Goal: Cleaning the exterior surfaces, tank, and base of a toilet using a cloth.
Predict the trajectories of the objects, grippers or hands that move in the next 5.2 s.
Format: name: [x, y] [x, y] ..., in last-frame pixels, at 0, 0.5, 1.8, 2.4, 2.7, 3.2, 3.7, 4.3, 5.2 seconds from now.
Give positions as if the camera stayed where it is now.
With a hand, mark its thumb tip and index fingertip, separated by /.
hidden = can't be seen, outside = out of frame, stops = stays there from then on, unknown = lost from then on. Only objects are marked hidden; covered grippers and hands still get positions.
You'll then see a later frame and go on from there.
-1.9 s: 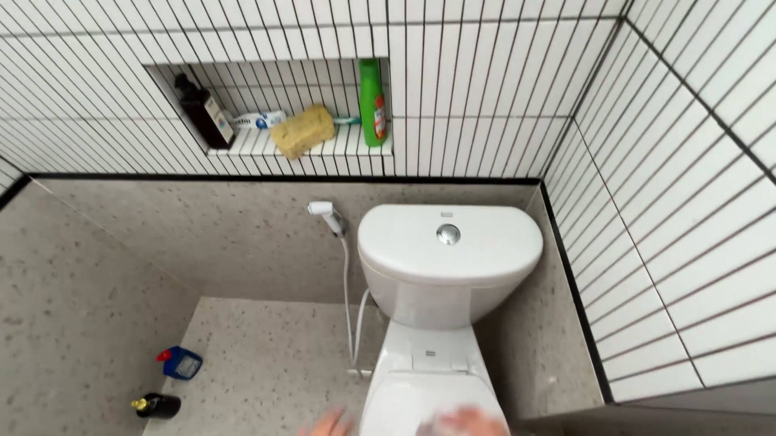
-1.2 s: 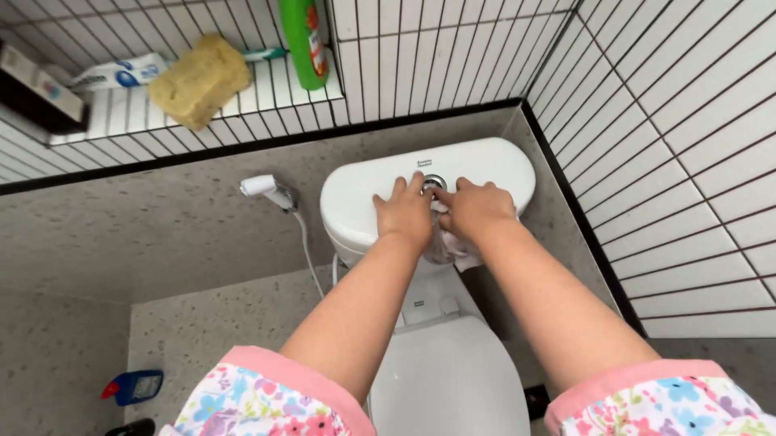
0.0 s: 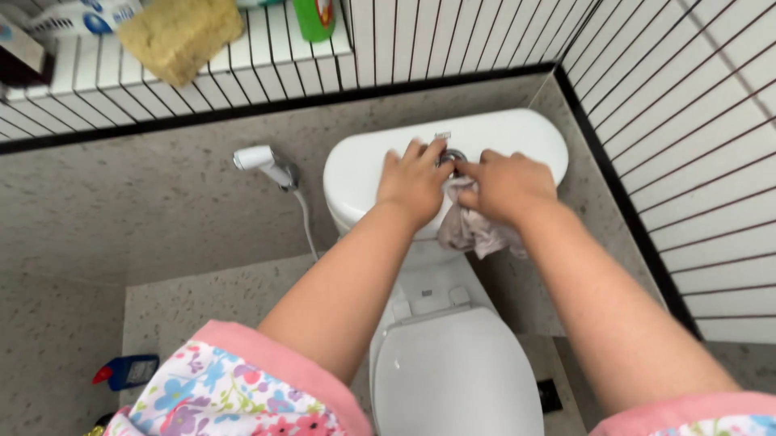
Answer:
pale pink cloth: [473, 229] [477, 231] [514, 75] [513, 95] [474, 108] [476, 104] [522, 90] [450, 60] [518, 96]
left hand: [434, 190]/[450, 167] [436, 201]/[458, 156] [406, 143]/[399, 98] [409, 144]/[386, 86] [405, 142]/[380, 82] [403, 145]/[372, 80] [400, 143]/[377, 83] [396, 138]/[395, 100] [397, 137]/[390, 98]
right hand: [462, 199]/[456, 168] [477, 206]/[470, 146] [486, 92]/[501, 74] [415, 88]/[448, 98] [431, 86]/[454, 91] [387, 93]/[406, 110] [501, 71]/[515, 76] [432, 51]/[428, 47] [488, 104]/[494, 81]

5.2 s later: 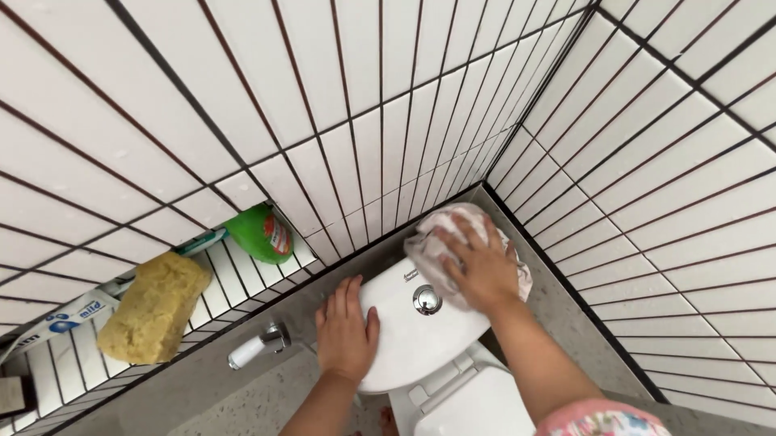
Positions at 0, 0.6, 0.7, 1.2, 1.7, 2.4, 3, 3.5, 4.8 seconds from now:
pale pink cloth: [458, 248] [414, 279] [440, 253] [420, 277] [477, 232] [489, 219] [355, 375] [473, 313] [399, 371]
left hand: [372, 310]/[355, 277] [372, 311]/[356, 279] [372, 308]/[358, 278] [370, 307]/[357, 277] [371, 306]/[358, 276] [316, 320]/[310, 298] [268, 350]/[271, 333] [391, 309]/[361, 280] [386, 325]/[358, 292]
right hand: [438, 266]/[434, 233] [419, 325]/[402, 295] [448, 290]/[426, 265] [441, 324]/[406, 300] [465, 260]/[452, 229] [458, 225]/[459, 213] [345, 414]/[339, 390] [455, 336]/[463, 310] [436, 331]/[412, 318]

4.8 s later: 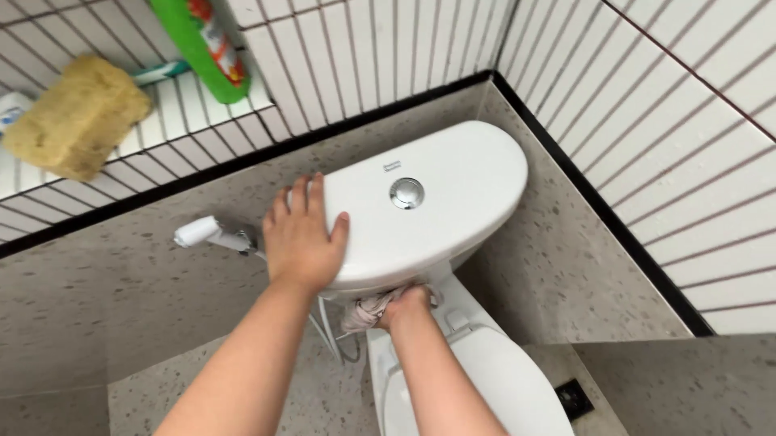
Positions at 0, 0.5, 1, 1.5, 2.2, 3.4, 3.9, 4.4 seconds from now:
pale pink cloth: [376, 309] [440, 272] [452, 275] [492, 255] [504, 227] [511, 238] [500, 259] [482, 292]
left hand: [346, 219]/[316, 176] [346, 218]/[319, 175] [353, 218]/[334, 175] [351, 220]/[334, 175] [347, 212]/[331, 167] [354, 214]/[340, 169] [363, 214]/[348, 169] [369, 213]/[355, 168]
right hand: [422, 267]/[397, 252] [478, 249]/[456, 246] [477, 252]/[474, 246] [500, 244]/[502, 242] [491, 232]/[508, 225] [493, 243]/[501, 233] [491, 262]/[490, 253] [470, 308]/[479, 300]

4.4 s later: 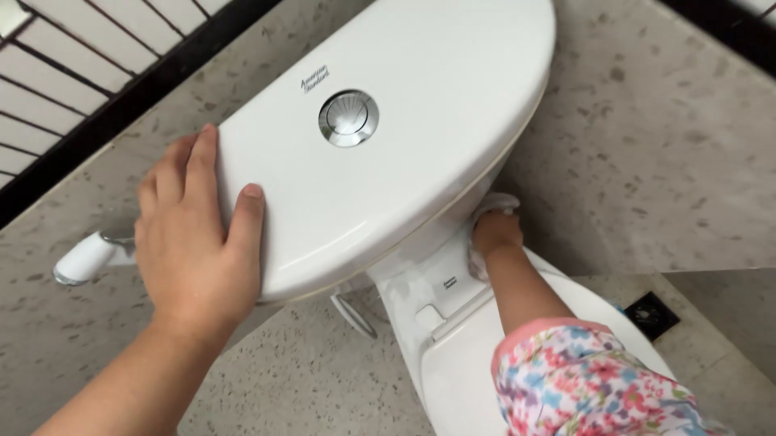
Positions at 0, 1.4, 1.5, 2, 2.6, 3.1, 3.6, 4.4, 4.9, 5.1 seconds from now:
pale pink cloth: [491, 218] [533, 138] [527, 137] [523, 150] [496, 216] [426, 266] [436, 258] [448, 258] [447, 247] [446, 250]
left hand: [253, 196]/[202, 130] [236, 204]/[177, 136] [239, 204]/[184, 135] [253, 202]/[203, 136] [264, 202]/[221, 134] [261, 203]/[213, 135] [256, 200]/[207, 135] stops
right hand: [480, 241]/[490, 228] [504, 148]/[504, 126] [508, 145]/[511, 115] [498, 163]/[505, 144] [475, 238]/[485, 242] [424, 302]/[418, 294] [435, 271]/[433, 260] [426, 288]/[424, 282] [466, 259]/[448, 243] [435, 267]/[424, 248]

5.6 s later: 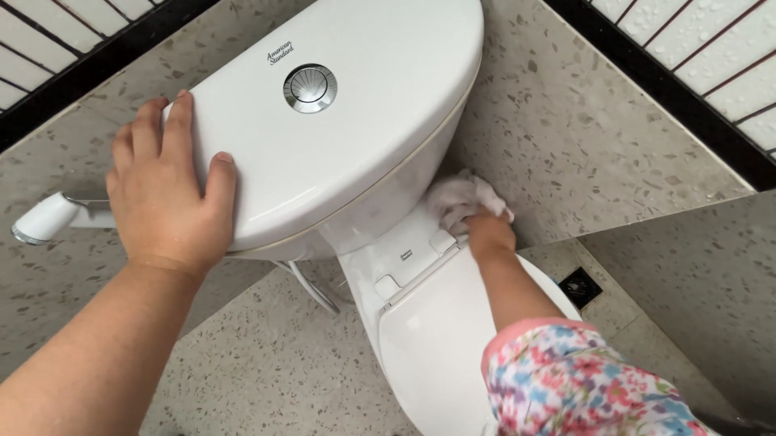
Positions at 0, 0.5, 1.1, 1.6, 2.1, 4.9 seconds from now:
pale pink cloth: [464, 200] [455, 237] [441, 283] [383, 302] [453, 230] [553, 327]
right hand: [470, 229]/[464, 218] [507, 249]/[490, 236] [425, 341]/[417, 304] [359, 345]/[351, 311] [443, 221]/[458, 199] [572, 316]/[568, 334]

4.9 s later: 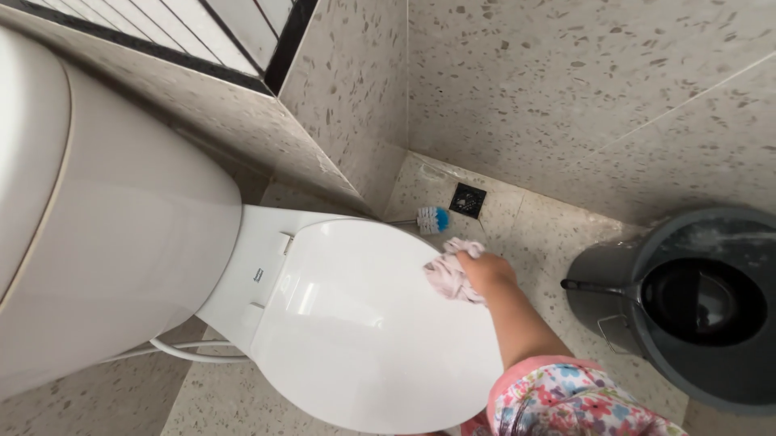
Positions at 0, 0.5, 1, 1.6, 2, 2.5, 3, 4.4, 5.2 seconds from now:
pale pink cloth: [453, 271] [428, 247] [229, 241] outside [87, 335] outside outside [10, 420] outside
right hand: [459, 253]/[474, 269] [417, 236]/[433, 236] [230, 241]/[237, 215] [3, 214]/outside [93, 313]/[118, 290] [18, 326]/outside outside outside outside

